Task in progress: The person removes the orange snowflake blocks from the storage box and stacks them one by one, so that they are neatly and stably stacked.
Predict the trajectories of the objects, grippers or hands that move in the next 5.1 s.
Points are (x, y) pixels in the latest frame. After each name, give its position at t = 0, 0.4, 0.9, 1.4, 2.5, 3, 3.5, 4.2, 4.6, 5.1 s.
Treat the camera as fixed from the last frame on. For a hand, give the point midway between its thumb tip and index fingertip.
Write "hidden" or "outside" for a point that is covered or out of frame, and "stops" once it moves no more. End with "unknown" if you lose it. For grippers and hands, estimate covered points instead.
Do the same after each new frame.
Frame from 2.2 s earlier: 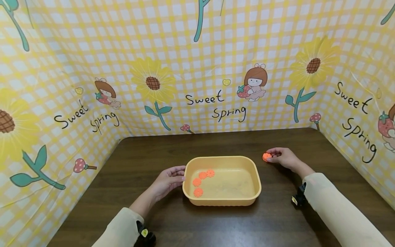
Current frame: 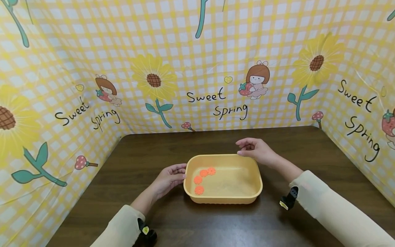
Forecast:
right hand: (230, 148) (214, 155) (201, 164) (194, 174) (193, 188) stops

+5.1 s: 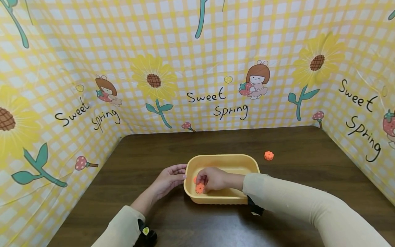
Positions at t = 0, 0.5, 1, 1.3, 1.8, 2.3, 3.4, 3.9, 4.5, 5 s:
orange snowflake block: (200, 188) (201, 186) (203, 184) (204, 181) (209, 171) (218, 164) (248, 146) (264, 143) (269, 147) (270, 150)
right hand: (194, 188) (195, 186) (197, 183) (198, 178) (202, 168) (210, 162) (241, 145) (255, 144) (261, 147) (262, 150)

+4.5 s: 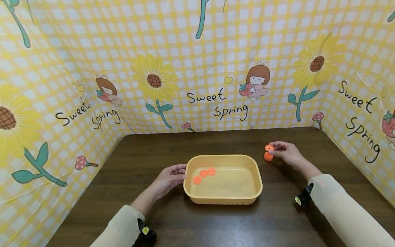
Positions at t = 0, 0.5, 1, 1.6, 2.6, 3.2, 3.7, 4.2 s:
right hand: (261, 148) (261, 150) (261, 152) (261, 153) (261, 154) (262, 145) (250, 140) (231, 145)

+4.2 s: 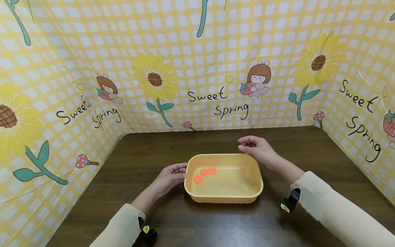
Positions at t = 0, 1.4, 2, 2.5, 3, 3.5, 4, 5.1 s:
right hand: (232, 145) (205, 171) (204, 175) (204, 176) (205, 177) (205, 178) (205, 178) (205, 170)

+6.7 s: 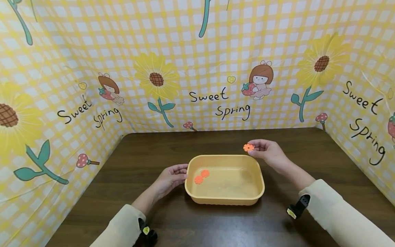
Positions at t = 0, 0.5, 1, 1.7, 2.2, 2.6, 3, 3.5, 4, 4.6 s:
orange snowflake block: (248, 147) (265, 145) (272, 148) (273, 150) (272, 153) stops
right hand: (241, 148) (257, 145) (265, 148) (265, 150) (264, 152) (264, 153) (263, 153) (263, 154) (263, 154) (265, 148)

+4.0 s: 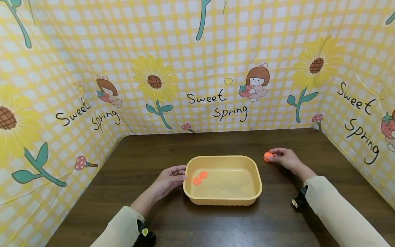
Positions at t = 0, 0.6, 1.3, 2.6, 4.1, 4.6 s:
right hand: (261, 154) (262, 148) (240, 144) (198, 170) (199, 180) (198, 181)

